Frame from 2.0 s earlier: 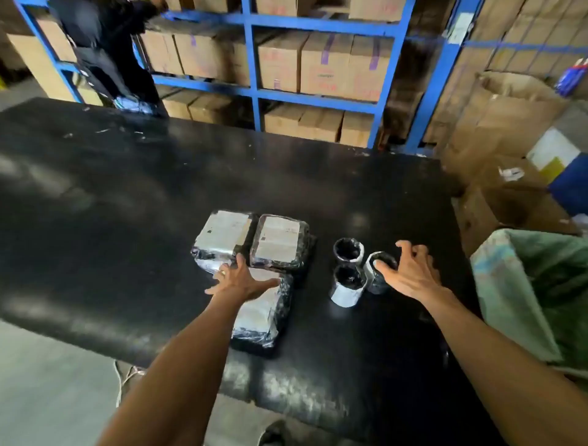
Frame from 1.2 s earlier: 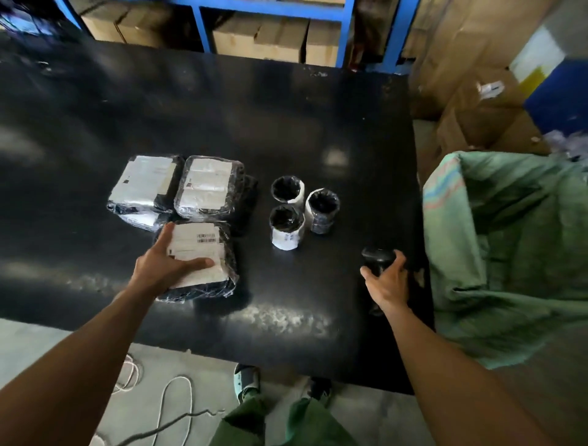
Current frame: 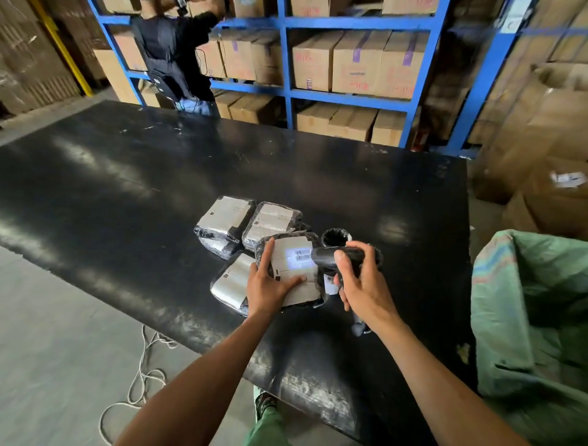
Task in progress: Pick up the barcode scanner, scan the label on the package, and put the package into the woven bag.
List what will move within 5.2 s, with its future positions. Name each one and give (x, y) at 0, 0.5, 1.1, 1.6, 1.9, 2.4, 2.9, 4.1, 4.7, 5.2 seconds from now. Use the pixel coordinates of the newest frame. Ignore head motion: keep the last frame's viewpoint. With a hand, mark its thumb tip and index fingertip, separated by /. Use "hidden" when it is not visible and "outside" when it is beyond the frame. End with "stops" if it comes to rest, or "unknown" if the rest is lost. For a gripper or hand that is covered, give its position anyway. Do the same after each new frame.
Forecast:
black barcode scanner: (349, 271) (359, 290) (348, 328) stops
black wrapped package with white label: (290, 269) (288, 266) (287, 257) (360, 235) (417, 246) outside (526, 314) (499, 315) hidden hidden
left hand: (306, 278)/(273, 238) (301, 274)/(272, 235) (298, 268)/(272, 227) (354, 222)/(349, 204) (404, 219)/(400, 206) (539, 245)/(505, 229) (534, 267)/(505, 240) (536, 275)/(509, 242) (400, 241)/(385, 225) (272, 258)/(258, 244)
right hand: (338, 253)/(342, 247) (347, 287)/(358, 264) (337, 322)/(358, 305) (364, 243)/(404, 222) (420, 254)/(464, 234) outside (525, 311)/(556, 298) (506, 301)/(527, 299) (460, 221)/(476, 212) (332, 263)/(346, 267)

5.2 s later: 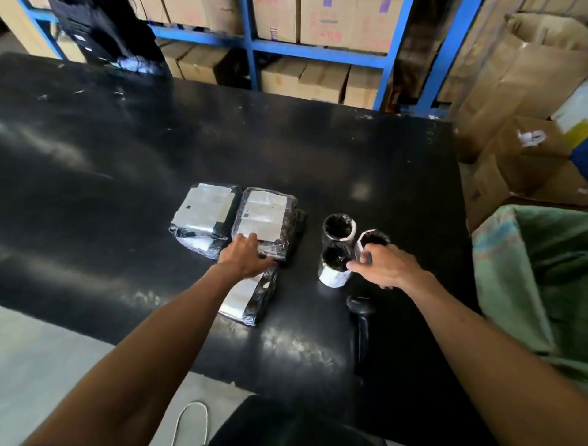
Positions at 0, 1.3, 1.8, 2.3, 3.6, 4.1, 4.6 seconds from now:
black barcode scanner: (360, 324) (320, 284) (245, 233) (242, 234) (316, 325) stops
black wrapped package with white label: (246, 294) (243, 283) (202, 240) (196, 236) (270, 256) (440, 258) (576, 307)
left hand: (274, 260)/(253, 242) (251, 288)/(229, 246) (209, 242)/(167, 211) (203, 240)/(161, 207) (286, 260)/(252, 222) (441, 222)/(429, 208) (566, 241)/(531, 224)
right hand: (349, 264)/(363, 266) (307, 258)/(308, 262) (221, 207)/(231, 206) (221, 208)/(234, 209) (316, 291)/(334, 272) (459, 265)/(494, 227) outside

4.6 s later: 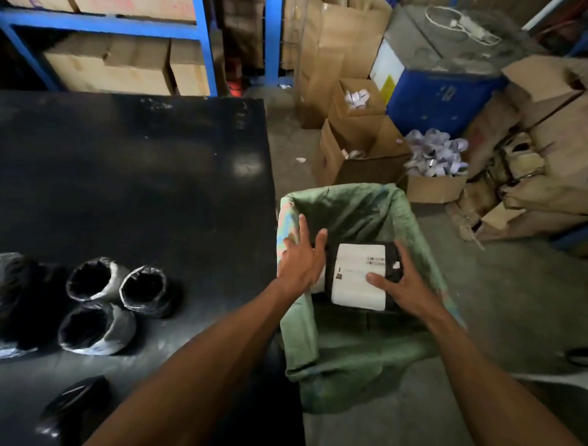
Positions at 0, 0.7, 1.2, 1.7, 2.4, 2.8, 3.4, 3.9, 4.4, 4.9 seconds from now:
black barcode scanner: (72, 416) (72, 416) (72, 416) (72, 416) (72, 416) (72, 416) (70, 433) (33, 381) outside outside
black wrapped package with white label: (364, 277) (318, 327) (316, 330) (321, 327) hidden hidden hidden hidden hidden hidden
black wrapped package with white label: (14, 299) (14, 299) (14, 299) (14, 299) (14, 299) (14, 299) outside outside outside outside
left hand: (322, 230)/(300, 214) (318, 234)/(291, 213) (315, 239)/(290, 215) (311, 241)/(287, 216) (122, 214)/(95, 199) outside outside outside outside outside
right hand: (367, 279)/(391, 242) (326, 331)/(339, 297) (312, 356)/(322, 297) (311, 332)/(323, 289) (216, 232)/(232, 189) (6, 372)/(19, 319) outside/(80, 383) outside/(2, 357) outside outside

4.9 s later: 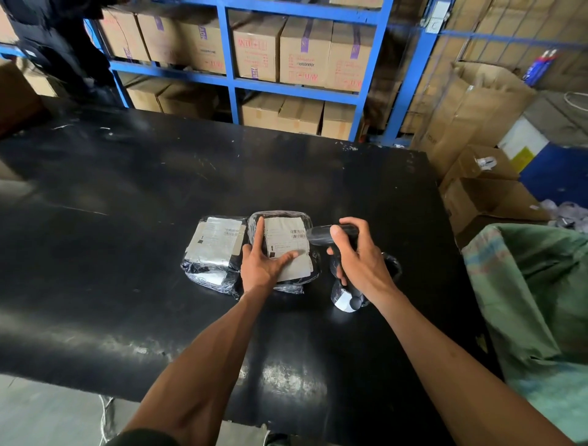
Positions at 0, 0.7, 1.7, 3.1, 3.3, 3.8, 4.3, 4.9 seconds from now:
black barcode scanner: (342, 250) (329, 347) hidden (330, 338) stops
black wrapped package with white label: (285, 246) (268, 249) (500, 257) (487, 287) (490, 287) (540, 283) hidden hidden
left hand: (300, 251)/(262, 219) (284, 251)/(241, 222) (477, 228)/(464, 215) (507, 242)/(485, 223) (511, 246)/(487, 225) (516, 246)/(491, 224) (380, 231)/(356, 213) (297, 262)/(274, 234)
right hand: (332, 229)/(338, 223) (318, 347)/(336, 324) (490, 270)/(519, 234) (481, 291)/(493, 269) (485, 291)/(496, 273) (525, 251)/(540, 241) (446, 221)/(454, 201) (328, 321)/(340, 302)

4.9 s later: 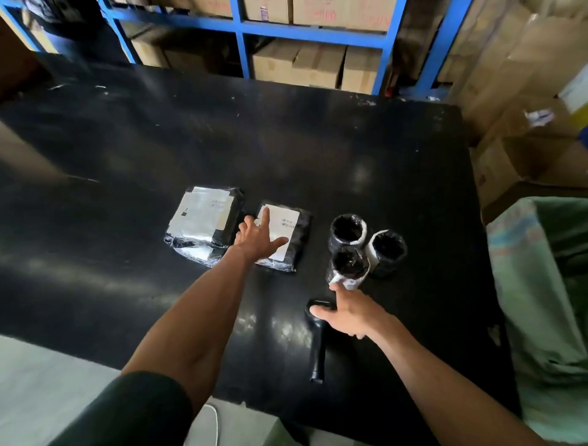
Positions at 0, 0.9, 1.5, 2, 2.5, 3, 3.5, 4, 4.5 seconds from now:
black barcode scanner: (319, 333) (335, 301) (327, 254) (325, 264) (314, 320) stops
black wrapped package with white label: (280, 235) (281, 249) (265, 251) (258, 243) (254, 225) (298, 204) (489, 210) outside (555, 320)
left hand: (286, 239)/(263, 208) (295, 257)/(261, 223) (282, 263)/(256, 221) (276, 255)/(249, 214) (274, 234)/(242, 191) (315, 214)/(282, 170) (481, 226)/(461, 171) outside/(564, 200) (578, 230)/(540, 204)
right hand: (312, 308)/(331, 285) (323, 294)/(322, 276) (318, 225)/(322, 227) (304, 255)/(317, 234) (301, 320)/(317, 291) (336, 267)/(339, 259) (510, 183)/(529, 161) outside (562, 305)/(561, 286)

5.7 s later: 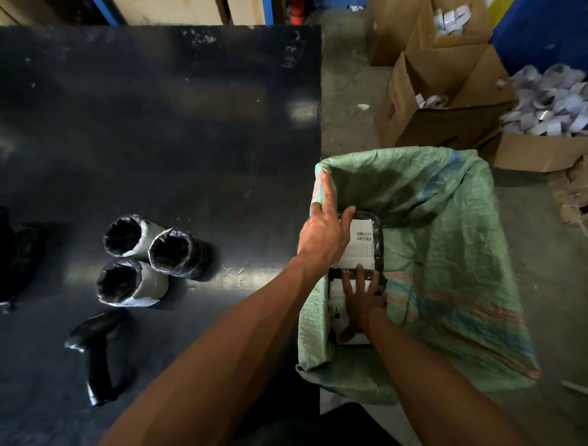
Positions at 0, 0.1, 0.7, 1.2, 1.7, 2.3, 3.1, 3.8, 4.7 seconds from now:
black barcode scanner: (96, 349) (96, 349) (96, 349) (96, 349) (96, 349) (81, 345) outside outside outside
black wrapped package with white label: (354, 308) (354, 308) (362, 320) hidden hidden hidden hidden hidden hidden
left hand: (351, 208)/(321, 174) (351, 209)/(321, 175) (351, 218)/(327, 179) (99, 206)/(80, 179) outside outside outside outside outside
right hand: (340, 338)/(347, 271) (337, 336)/(346, 271) (349, 283)/(364, 262) (184, 224)/(200, 199) (20, 336)/(58, 295) (67, 356)/(88, 308) outside outside (6, 289)/(31, 270)

